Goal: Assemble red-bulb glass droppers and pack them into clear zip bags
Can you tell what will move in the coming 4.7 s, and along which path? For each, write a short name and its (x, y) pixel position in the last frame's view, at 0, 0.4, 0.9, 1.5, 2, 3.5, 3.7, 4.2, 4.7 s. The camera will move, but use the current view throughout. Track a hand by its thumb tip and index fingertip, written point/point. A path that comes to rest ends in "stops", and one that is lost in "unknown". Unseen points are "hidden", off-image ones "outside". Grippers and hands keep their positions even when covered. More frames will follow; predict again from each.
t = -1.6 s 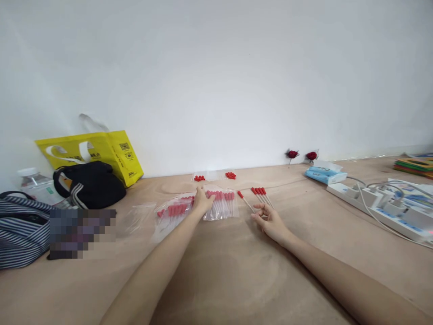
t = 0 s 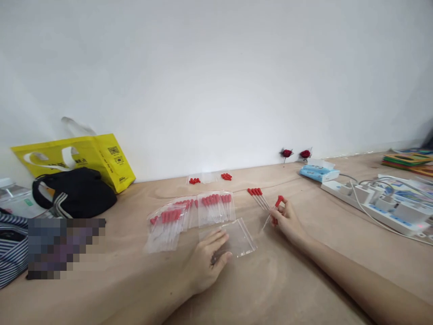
red-bulb glass dropper: (272, 212) (265, 214) (252, 223) (239, 240) (231, 248) stops
red-bulb glass dropper: (265, 199) (265, 199) (265, 199) (265, 199) (265, 199) hidden (266, 214) (257, 217) (242, 232)
left hand: (227, 252)/(231, 237) (211, 260)/(220, 244) (213, 261)/(221, 242) (213, 262)/(222, 245) (215, 263)/(224, 249) (212, 265)/(221, 249) (211, 260)/(221, 250) (212, 264)/(221, 247) (212, 264)/(220, 242)
right hand: (269, 207)/(275, 196) (262, 209)/(271, 199) (258, 212)/(259, 212) (249, 237)/(245, 236) (243, 246)/(240, 241) unknown

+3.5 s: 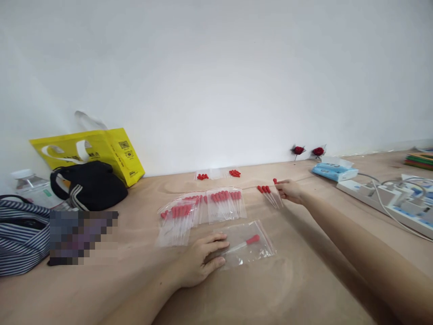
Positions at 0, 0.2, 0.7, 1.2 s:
red-bulb glass dropper: hidden (278, 212) (268, 215) (255, 230)

